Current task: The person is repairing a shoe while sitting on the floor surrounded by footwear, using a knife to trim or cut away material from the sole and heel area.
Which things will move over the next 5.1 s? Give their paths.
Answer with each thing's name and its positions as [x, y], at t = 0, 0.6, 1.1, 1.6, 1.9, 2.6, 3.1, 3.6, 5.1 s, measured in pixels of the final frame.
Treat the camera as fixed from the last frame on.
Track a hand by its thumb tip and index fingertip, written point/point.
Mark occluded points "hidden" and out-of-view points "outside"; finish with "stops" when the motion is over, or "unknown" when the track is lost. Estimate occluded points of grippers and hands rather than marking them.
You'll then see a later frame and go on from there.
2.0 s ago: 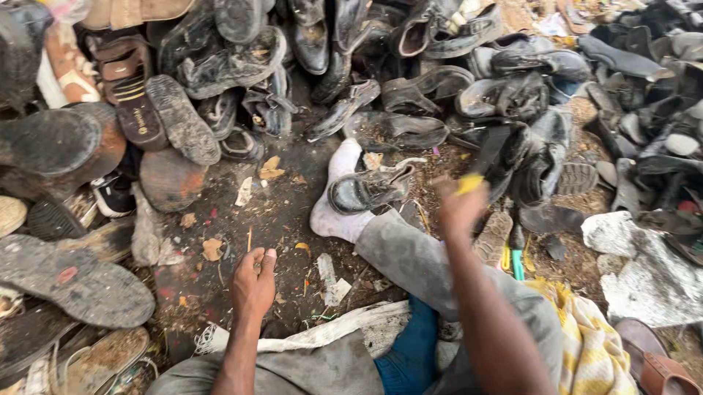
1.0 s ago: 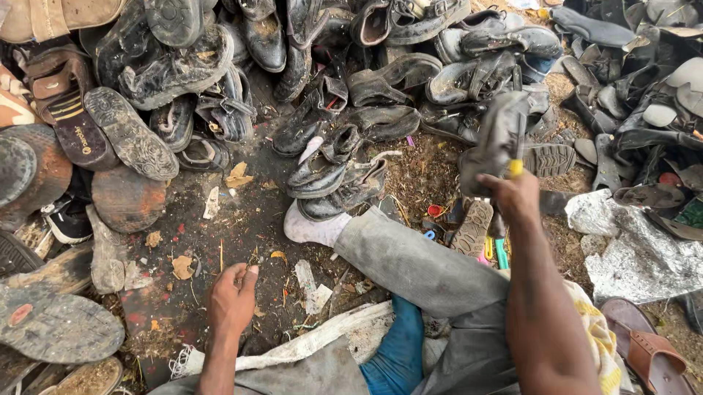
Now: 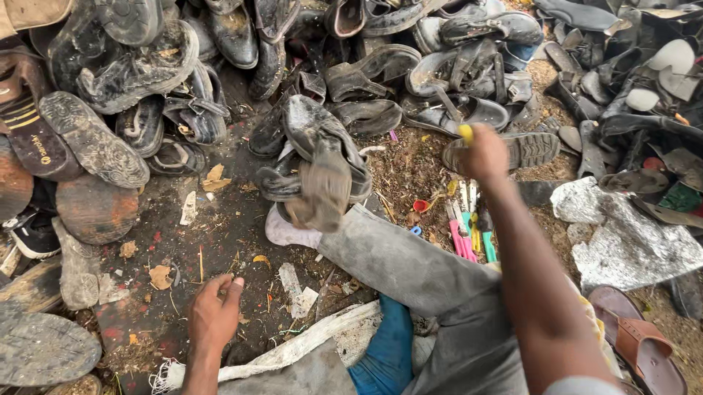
yellow-handled knife: [457, 118] [471, 155] [422, 158] [428, 105] [427, 112] [356, 96] [339, 123] [317, 249] [298, 282]
small black strap shoe: [281, 181] [281, 181] [281, 181] [281, 181] [281, 181] [281, 181] [278, 169] [276, 209] [276, 209]
dusty black lace-up shoe: [326, 140] [326, 140] [326, 140] [326, 140] [326, 140] [332, 159] [240, 148] [251, 164] [251, 164]
small brown sandal: [324, 192] [315, 251] [315, 251] [315, 251] [315, 251] [315, 251] [315, 251] [274, 284] [262, 301]
black shoe with ridged sole: [511, 151] [500, 157] [465, 136] [214, 188] stops
black Mary Jane shoe: [459, 115] [459, 115] [459, 115] [451, 111] [452, 117] [241, 99] stops
right hand: [458, 151]/[463, 139] [483, 167]/[487, 157] [447, 177]/[455, 147] [434, 128]/[444, 117] [437, 134]/[448, 124] [335, 141]/[375, 134] [319, 166]/[330, 158] [295, 278]/[310, 279] [302, 299]/[305, 311]

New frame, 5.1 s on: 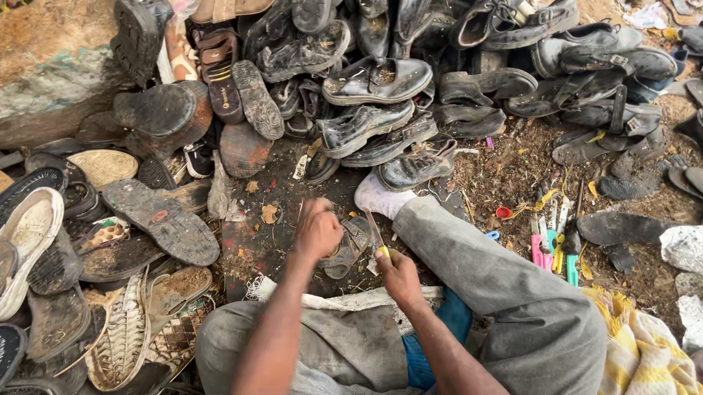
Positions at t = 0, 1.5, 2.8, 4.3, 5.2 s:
yellow-handled knife: [378, 239] [380, 254] [371, 252] [359, 251] [360, 260]
small brown sandal: [346, 247] [359, 247] [359, 239] [355, 239] [345, 243]
left hand: [333, 225]/[329, 226] [352, 237]/[353, 233] [347, 230]/[334, 229] [339, 224]/[334, 227] [347, 238]/[335, 231]
right hand: [379, 253]/[378, 265] [392, 264]/[393, 264] [378, 260]/[378, 253] [365, 255]/[360, 241] [369, 275]/[368, 263]

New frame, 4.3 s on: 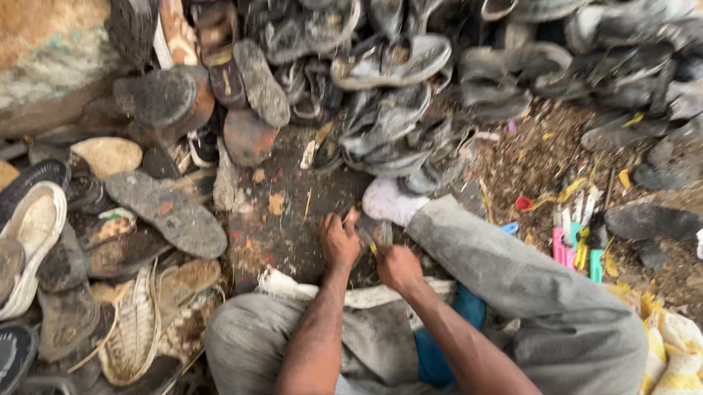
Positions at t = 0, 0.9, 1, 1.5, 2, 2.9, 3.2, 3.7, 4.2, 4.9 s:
yellow-handled knife: [371, 245] [372, 254] [370, 251] [369, 250] [378, 287] [356, 247] [359, 257] [354, 284] [419, 275] [407, 271]
small brown sandal: [368, 233] [358, 237] [358, 237] [357, 236] [355, 244] [358, 240] [356, 239] [352, 247] [355, 250] [362, 237]
left hand: [351, 217]/[347, 219] [359, 232]/[347, 224] [358, 229]/[350, 225] [353, 223]/[347, 218] [336, 221]/[332, 224] [347, 240]/[339, 243] [343, 233]/[341, 237] [311, 227]/[311, 226] [296, 244]/[294, 246] [367, 259]/[343, 230]
right hand: [378, 249]/[373, 235] [381, 269]/[380, 257] [381, 268]/[379, 255] [375, 272]/[377, 273] [387, 299]/[383, 288] [364, 257]/[362, 241] [366, 267]/[361, 246] [370, 292]/[360, 267] [440, 299]/[432, 275] [422, 288]/[414, 268]

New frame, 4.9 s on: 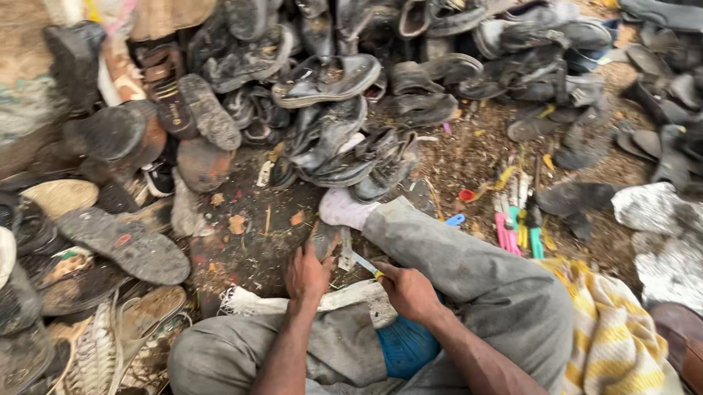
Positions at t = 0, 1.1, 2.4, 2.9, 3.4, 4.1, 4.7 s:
yellow-handled knife: [368, 267] [362, 259] [346, 284] [332, 251] [333, 263] [322, 277] [311, 298]
small black strap shoe: [354, 163] [369, 145] [303, 239] [305, 238] [302, 239] [308, 238] [308, 248]
left hand: [331, 261]/[305, 237] [368, 151]/[365, 148] [306, 261]/[287, 254] [312, 250]/[298, 257] [308, 248]/[297, 261] [306, 247]/[301, 258] [294, 244]/[295, 251]
right hand: [383, 280]/[375, 263] [379, 274]/[373, 259] [370, 304]/[363, 282] [349, 269]/[346, 255] [343, 278]/[340, 260] [330, 286]/[330, 276] [317, 312]/[318, 299]

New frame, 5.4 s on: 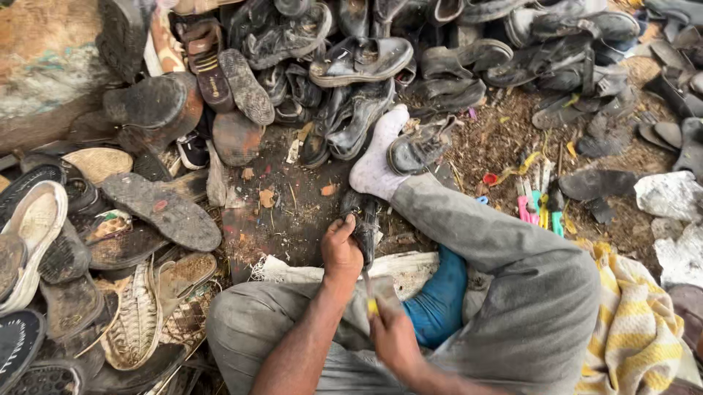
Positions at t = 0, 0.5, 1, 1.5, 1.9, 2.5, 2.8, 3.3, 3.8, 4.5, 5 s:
yellow-handled knife: [369, 296] [378, 284] [410, 278] [404, 280] [397, 267] [386, 254] [390, 260] [377, 230] [374, 230] [369, 252] [352, 278]
small black strap shoe: [360, 223] [371, 221] [387, 224] [389, 223] [388, 216] [395, 218] [397, 226] [356, 216] [347, 226] [336, 222] [328, 216]
left hand: [350, 216]/[351, 218] [375, 264]/[372, 255] [414, 248]/[408, 243] [412, 231]/[407, 230] [398, 210]/[398, 212] [394, 202]/[393, 207] [360, 235]/[378, 216] [367, 237]/[354, 235] [361, 235]/[356, 220] [357, 220]/[348, 218] [342, 211]/[328, 198]
right hand: [374, 303]/[373, 302] [381, 290]/[374, 289] [409, 287]/[410, 283] [403, 292]/[406, 287] [393, 279]/[396, 275] [385, 262]/[389, 256] [388, 267]/[392, 263] [386, 247]/[389, 235] [373, 235]/[377, 234] [371, 263]/[374, 255] [358, 290]/[364, 288]

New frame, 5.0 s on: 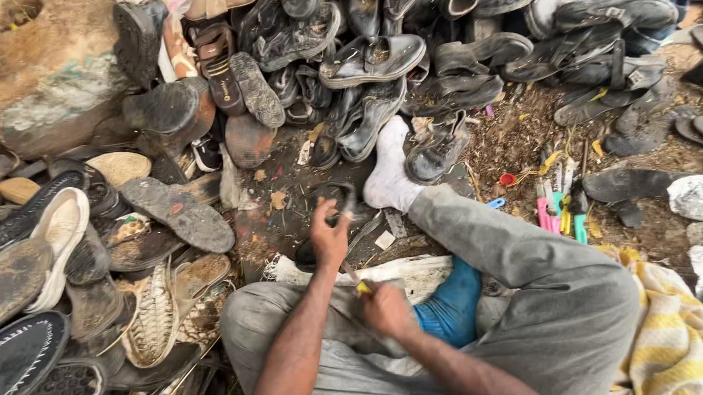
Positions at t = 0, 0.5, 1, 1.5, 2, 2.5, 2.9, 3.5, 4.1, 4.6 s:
yellow-handled knife: [357, 281] [369, 267] [378, 249] [382, 280] [384, 295] [395, 276] [364, 219] [385, 284] [399, 266] [392, 256]
small black strap shoe: [333, 219] [353, 232] [361, 219] [373, 227] [377, 230] [353, 229] [351, 231] [341, 260] [345, 221] [324, 227]
left hand: [347, 214]/[333, 201] [350, 269]/[340, 251] [366, 235]/[358, 234] [378, 232]/[376, 229] [363, 228]/[368, 226] [362, 236]/[346, 231] [355, 241]/[345, 247] [342, 260]/[333, 271] [359, 235]/[341, 227] [329, 248]/[321, 243]
right hand: [363, 292]/[369, 291] [371, 274]/[372, 266] [380, 253]/[381, 243] [383, 289]/[384, 287] [384, 305]/[388, 306] [404, 303]/[404, 290] [369, 241]/[365, 219] [394, 287]/[384, 282] [413, 277]/[408, 268] [409, 276]/[400, 257]

